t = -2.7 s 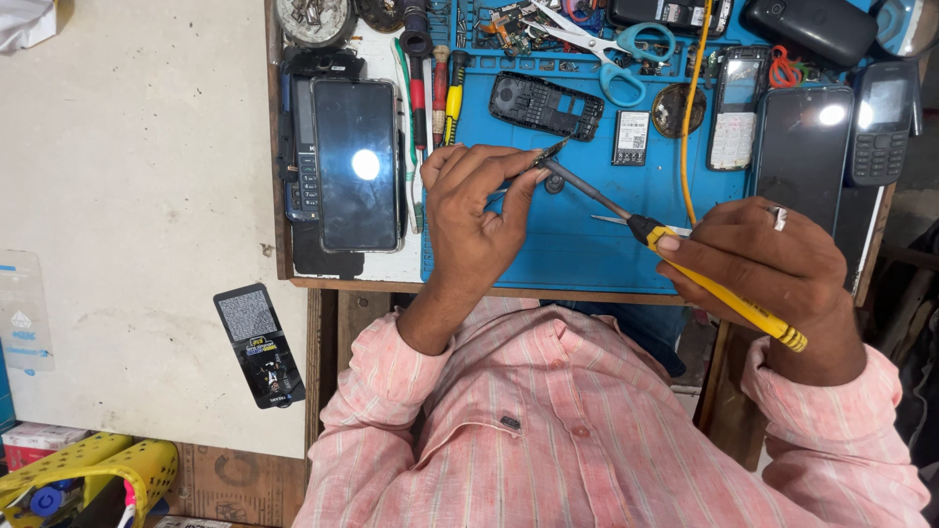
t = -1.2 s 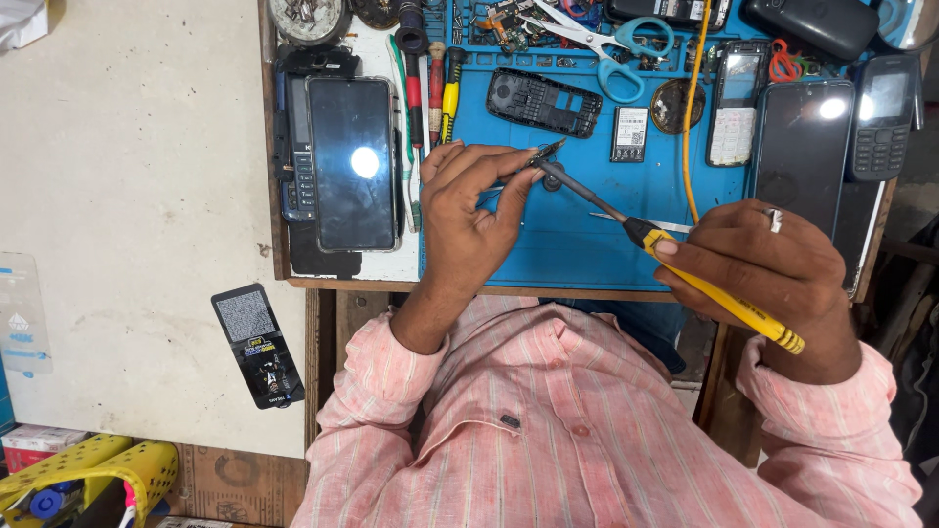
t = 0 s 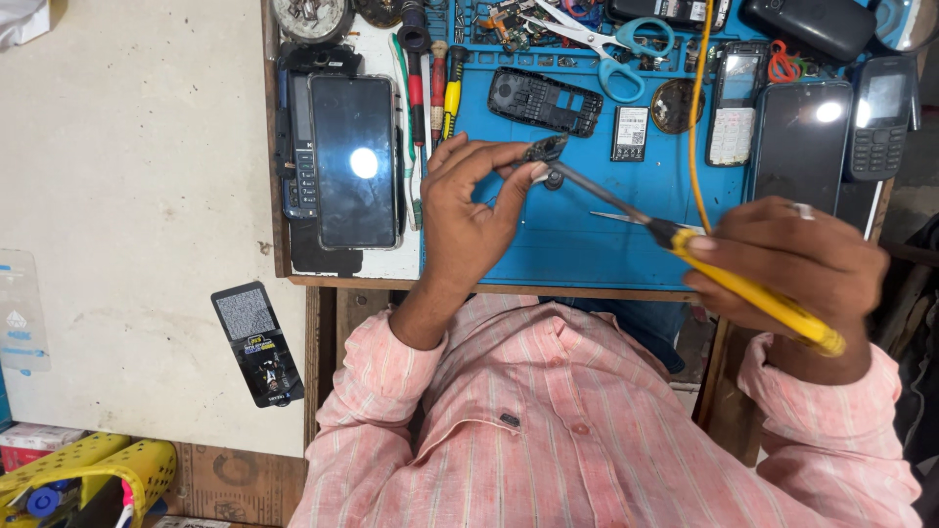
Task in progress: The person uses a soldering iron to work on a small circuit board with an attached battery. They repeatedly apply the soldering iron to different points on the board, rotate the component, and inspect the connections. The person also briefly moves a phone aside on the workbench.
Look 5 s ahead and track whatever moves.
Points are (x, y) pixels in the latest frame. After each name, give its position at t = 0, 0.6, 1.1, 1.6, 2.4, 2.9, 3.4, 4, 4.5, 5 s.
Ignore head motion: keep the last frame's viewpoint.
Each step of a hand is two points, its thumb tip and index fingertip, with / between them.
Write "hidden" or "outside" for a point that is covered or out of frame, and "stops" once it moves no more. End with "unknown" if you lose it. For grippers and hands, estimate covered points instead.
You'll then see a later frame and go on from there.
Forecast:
yellow soldering iron: (690, 246) (709, 236) (709, 234) (714, 231) (726, 214) outside hidden hidden hidden hidden
small phone circuit board: (543, 153) (540, 161) (543, 163) (545, 167) (542, 172) (524, 187) (519, 198) (479, 181) (485, 181) (519, 179)
left hand: (540, 170)/(532, 153) (535, 169)/(525, 148) (537, 171)/(527, 149) (538, 175)/(527, 158) (537, 176)/(524, 159) (517, 184)/(511, 184) (513, 196)/(503, 157) (470, 178)/(460, 126) (475, 179)/(471, 139) (509, 180)/(517, 148)
right hand: (683, 268)/(702, 234) (694, 254)/(723, 230) (692, 260)/(722, 229) (702, 254)/(730, 225) (717, 226)/(748, 196) outside outside outside unknown

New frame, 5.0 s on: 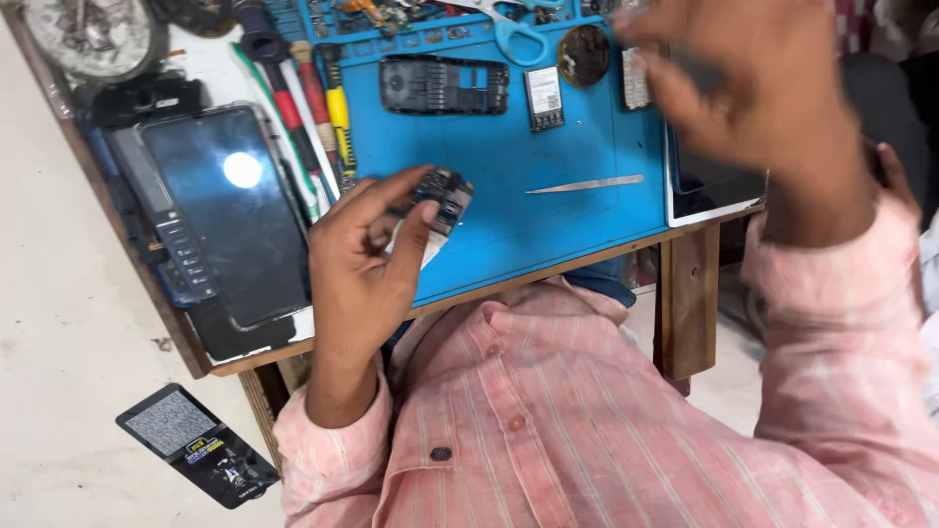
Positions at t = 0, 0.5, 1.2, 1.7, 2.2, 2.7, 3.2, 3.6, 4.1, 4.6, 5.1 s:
small phone circuit board: (439, 205) (465, 196) (479, 204) (496, 217) (498, 209) (495, 200) (496, 207) (485, 205) (477, 206) stops
dark blue smartphone: (712, 173) (712, 173) (712, 173) (712, 173) (712, 173) (712, 173) (712, 173) (712, 173) (727, 85) (726, 88) (678, 65)
left hand: (429, 211)/(425, 174) (475, 214)/(463, 170) (484, 223)/(474, 173) (499, 237)/(492, 191) (505, 235)/(494, 189) (498, 227)/(489, 184) (497, 234)/(499, 207) (485, 233)/(503, 190) (479, 225)/(493, 191) stops
right hand: (655, 87)/(647, 62) (632, 162)/(637, 142) (739, 134)/(774, 111) (683, 136)/(712, 111) (608, 196)/(623, 170) (592, 204)/(585, 186) (571, 187)/(567, 179) (619, 169)/(642, 148) (652, 165)/(722, 109) (664, 173)/(727, 126) (608, 140)/(683, 87)

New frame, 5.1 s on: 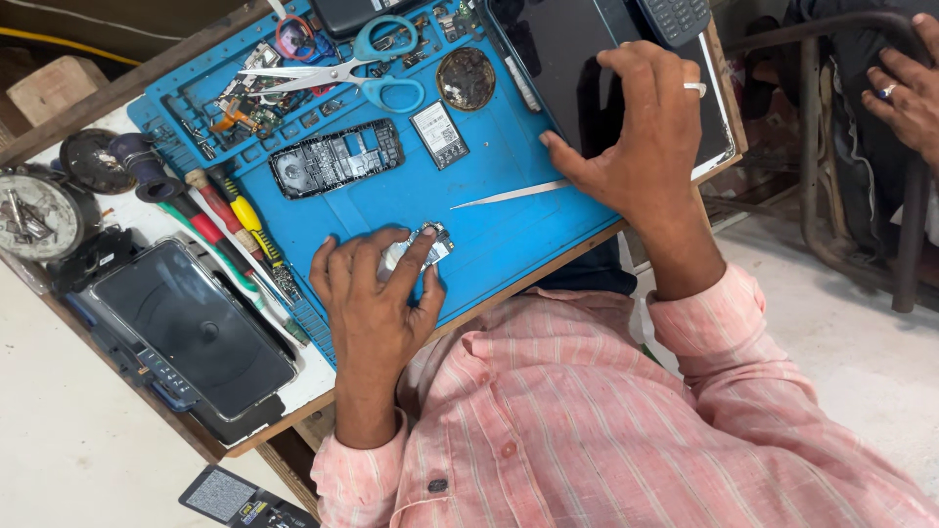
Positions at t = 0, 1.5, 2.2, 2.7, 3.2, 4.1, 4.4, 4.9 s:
small phone circuit board: (418, 251) (419, 240) (418, 227) (414, 215) (408, 211) (397, 207) stops
dark blue smartphone: (558, 70) (592, 37) stops
dark keypad phone: (675, 19) (580, 18) outside stops
white-edged tablet: (697, 110) (697, 110) (688, 57) (672, 46) (647, 81) stops
pale blue plastic scrap: hidden hidden hidden hidden (762, 69) (762, 69) (749, 64) (740, 79)
left hand: (432, 268)/(430, 236) (433, 259)/(434, 223) (432, 246)/(431, 210) (431, 233)/(427, 197) (420, 229)/(421, 192) (406, 226)/(395, 189) (407, 225)/(395, 188) (407, 229)/(400, 194)
right hand: (553, 138)/(610, 64) (560, 102)/(606, 33) (609, 186)/(705, 82) (592, 188)/(680, 107) (683, 158)/(745, 107) (744, 154)/(738, 132) (772, 109)/(779, 87) (776, 97)/(789, 85)

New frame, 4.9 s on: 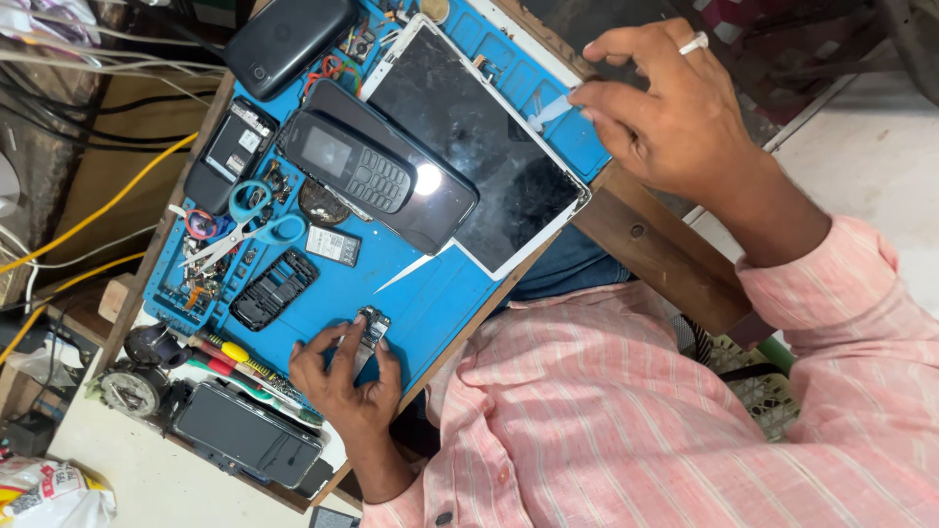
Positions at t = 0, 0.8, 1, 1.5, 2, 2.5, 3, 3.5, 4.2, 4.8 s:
small phone circuit board: (367, 331) (373, 332) (373, 335) (385, 335) (396, 343) (394, 344) (403, 337) (407, 330) stops
pale blue plastic scrap: (552, 110) (573, 129) (582, 155) stops
thin metal blade: hidden hidden (531, 114) hidden hidden hidden (415, 319) stops
left hand: (381, 340)/(361, 320) (387, 341)/(369, 322) (388, 344)/(370, 324) (398, 349)/(366, 326) (409, 354)/(382, 337) (398, 352)/(384, 338) (398, 341)/(390, 331) (402, 332)/(394, 323) stops
right hand: (579, 113)/(578, 102) (578, 130)/(580, 120) (576, 131)/(562, 123) (578, 127)/(546, 126) (601, 97)/(596, 88) (434, 329)/(425, 329) (429, 311)/(414, 318) (422, 312)/(417, 314) stops

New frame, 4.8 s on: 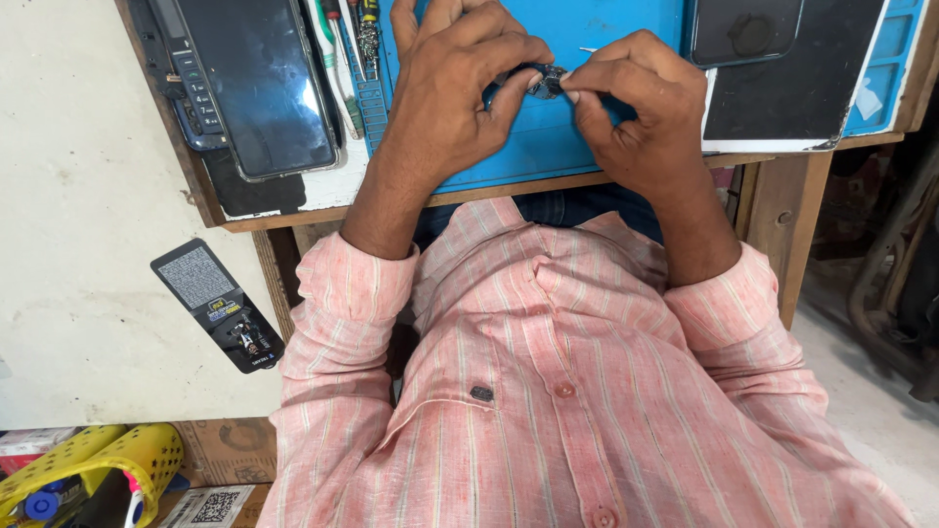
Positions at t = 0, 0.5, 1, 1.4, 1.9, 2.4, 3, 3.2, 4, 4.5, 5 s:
thin metal blade: (563, 82) (568, 84) (563, 84) (563, 84) (563, 84) hidden hidden hidden hidden (564, 84) (598, 84)
right hand: (570, 82)/(575, 84) (571, 84)/(575, 82) (569, 84)/(574, 85) (571, 82)/(573, 78) (573, 85)/(575, 80) (566, 86)/(568, 88) (568, 88)/(563, 93) (567, 90)/(560, 95) (567, 86)/(565, 90) (572, 81)/(576, 82) (615, 84)/(617, 79)

